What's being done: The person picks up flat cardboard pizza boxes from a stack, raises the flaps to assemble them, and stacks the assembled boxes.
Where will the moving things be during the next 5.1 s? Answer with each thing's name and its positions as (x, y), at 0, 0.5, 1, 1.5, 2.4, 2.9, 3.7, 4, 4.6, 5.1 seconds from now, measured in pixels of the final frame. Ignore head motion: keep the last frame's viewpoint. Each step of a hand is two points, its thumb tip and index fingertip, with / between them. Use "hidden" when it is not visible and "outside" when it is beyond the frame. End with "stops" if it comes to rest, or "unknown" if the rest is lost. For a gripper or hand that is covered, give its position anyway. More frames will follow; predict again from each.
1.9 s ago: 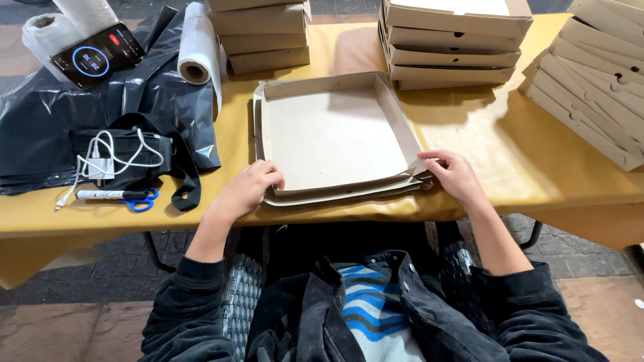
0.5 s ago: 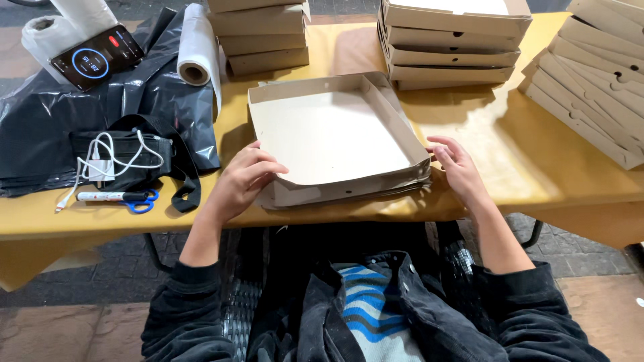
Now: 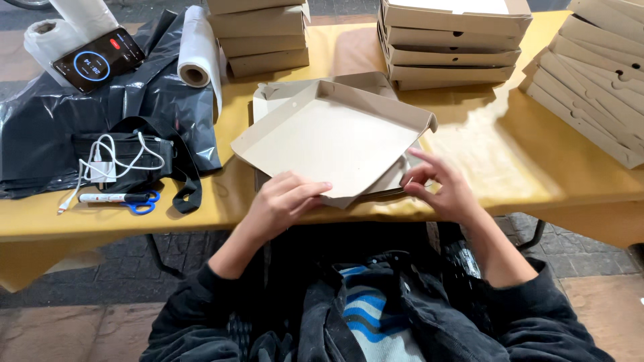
brown cardboard pizza box tray: (332, 141) (347, 146) (366, 142) (341, 138) (338, 138) (340, 137) (354, 141) (359, 141) (369, 141) (365, 148)
left hand: (324, 198)/(330, 187) (349, 211)/(341, 196) (289, 191)/(281, 190) (276, 193)/(283, 200) (288, 197)/(284, 195) (293, 209)/(286, 195) (308, 221)/(300, 201) (307, 204)/(305, 201) (296, 185)/(300, 174) (280, 191)/(278, 178)
right hand: (408, 184)/(412, 147) (390, 223)/(388, 214) (440, 182)/(442, 194) (443, 151)/(431, 153) (436, 170)/(427, 153) (438, 167)/(430, 143) (389, 184)/(387, 181) (403, 170)/(403, 175) (428, 157)/(426, 169) (455, 143)/(450, 153)

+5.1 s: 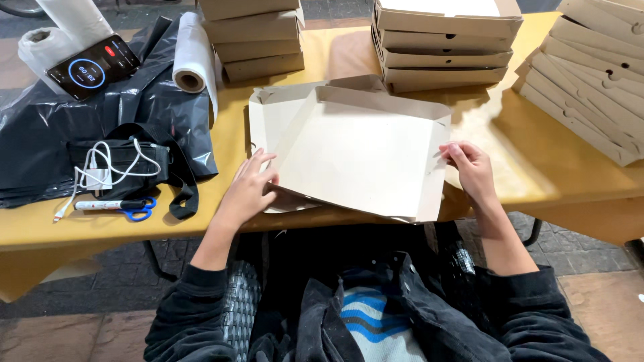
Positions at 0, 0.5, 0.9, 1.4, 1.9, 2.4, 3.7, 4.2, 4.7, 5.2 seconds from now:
brown cardboard pizza box tray: (362, 151) (339, 137) (333, 141) (329, 139) (331, 138) (344, 141) (362, 159) (355, 164) (341, 153) (335, 143)
left hand: (278, 196)/(276, 183) (290, 202)/(277, 193) (282, 201)/(286, 202) (272, 190)/(279, 196) (282, 187)/(285, 188) (286, 192)/(284, 188) (267, 178)/(266, 174) (276, 194)/(270, 192) (288, 220)/(282, 216) (297, 214)/(302, 196)
right hand: (451, 144)/(446, 155) (434, 154)/(430, 143) (420, 170)/(418, 155) (408, 179)/(406, 163) (380, 187)/(377, 182) (403, 172)/(398, 172) (450, 159)/(447, 154) (440, 155)/(433, 148) (416, 143)/(411, 140) (405, 145)/(404, 123)

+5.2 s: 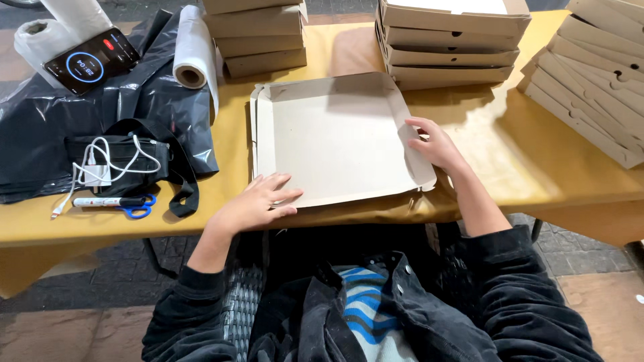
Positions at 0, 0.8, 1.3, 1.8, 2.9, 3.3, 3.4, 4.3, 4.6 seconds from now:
brown cardboard pizza box tray: (337, 140) (334, 148) (331, 147) (329, 154) stops
brown cardboard pizza box tray: (454, 11) (454, 11) (454, 11) (454, 11) (454, 11) (454, 11) (454, 11) outside outside
left hand: (298, 211)/(303, 193) (287, 225)/(290, 187) (308, 211)/(304, 184) (308, 217)/(305, 178) (373, 178)/(375, 159) (393, 77)/(392, 66) (391, 59)/(391, 42) (387, 36)/(394, 7) (395, 40)/outside
right hand: (408, 143)/(407, 121) (399, 151)/(406, 124) (395, 146)/(406, 129) (372, 185)/(374, 159) (418, 102)/(419, 91) (447, 12)/(445, 13) outside outside outside

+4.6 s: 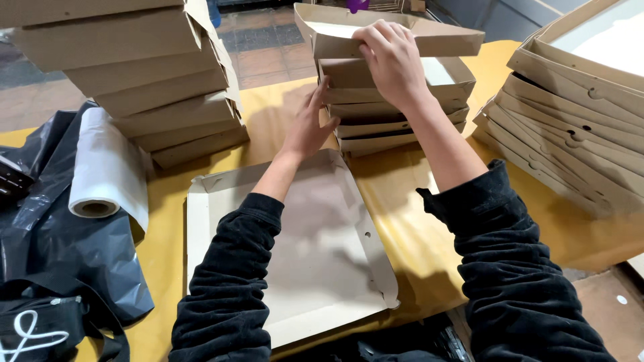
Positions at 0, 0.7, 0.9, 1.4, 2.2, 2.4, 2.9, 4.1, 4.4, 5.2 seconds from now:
brown cardboard pizza box tray: (387, 32) (342, 133) (315, 180) (262, 280) (267, 259) (267, 255) (284, 255) (276, 260) (279, 272) (315, 285)
left hand: (337, 118)/(325, 77) (281, 186)/(284, 170) (264, 242)/(265, 237) outside (319, 326)/(312, 321) (319, 318)/(310, 317) (247, 306)/(251, 300) (232, 328)/(240, 322) (236, 345)/(235, 331) (227, 346)/(233, 310)
right hand: (365, 48)/(358, 41) (362, 151)/(344, 162) (353, 216)/(340, 221) (336, 304)/(331, 301) (322, 346)/(324, 344) (324, 338)/(329, 333) (370, 320)/(376, 314) (381, 281)/(374, 273) (348, 332)/(332, 316) (392, 278)/(398, 290)

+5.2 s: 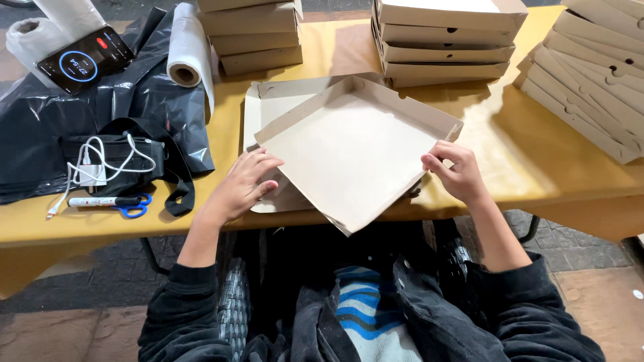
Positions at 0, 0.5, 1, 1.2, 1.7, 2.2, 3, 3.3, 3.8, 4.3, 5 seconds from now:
brown cardboard pizza box tray: (355, 151) (361, 159) (348, 154) (346, 155) (345, 158) (329, 146) (329, 154) (321, 148) (317, 147) (314, 139) (333, 138)
left hand: (279, 184)/(284, 167) (252, 184)/(268, 195) (257, 188)/(261, 200) (257, 186)/(264, 197) (260, 195)/(270, 200) (262, 200)/(272, 200) (277, 216)/(293, 206) (250, 179)/(253, 177) (273, 191)/(268, 189) (295, 188)/(289, 187) (260, 186)/(270, 192)
right hand: (421, 156)/(423, 170) (443, 135)/(440, 145) (426, 152)/(427, 133) (424, 158)/(423, 142) (419, 172)/(414, 174) (409, 188)/(404, 158) (422, 163)/(420, 141) (408, 170)/(411, 141) (392, 179)/(392, 151) (390, 221)/(383, 182) (417, 177)/(420, 171)

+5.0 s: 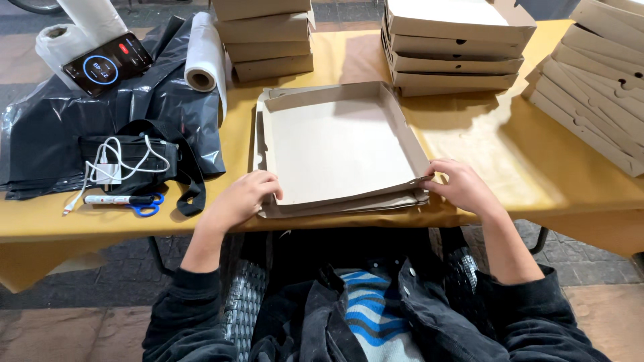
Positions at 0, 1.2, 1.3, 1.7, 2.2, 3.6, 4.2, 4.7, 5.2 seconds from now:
brown cardboard pizza box tray: (341, 145) (335, 149) (334, 150) (334, 154) (335, 150) (349, 128) stops
brown cardboard pizza box tray: (459, 18) (459, 18) (459, 18) (459, 18) (459, 18) (456, 6) outside (385, 48) (336, 125)
left hand: (268, 190)/(278, 196) (280, 205)/(280, 200) (281, 212)/(281, 203) (278, 223)/(283, 193) (283, 229)/(285, 190) (355, 202)/(353, 189) (349, 199)/(347, 188) (340, 174)/(342, 162) (369, 196)/(370, 192)
right hand: (423, 185)/(427, 179) (423, 180)/(420, 174) (424, 181)/(421, 173) (421, 191)/(421, 170) (420, 194)/(418, 164) (430, 20)/(427, 11) (451, 23)/(439, 21) (411, 99)/(411, 101) (389, 165)/(389, 170)

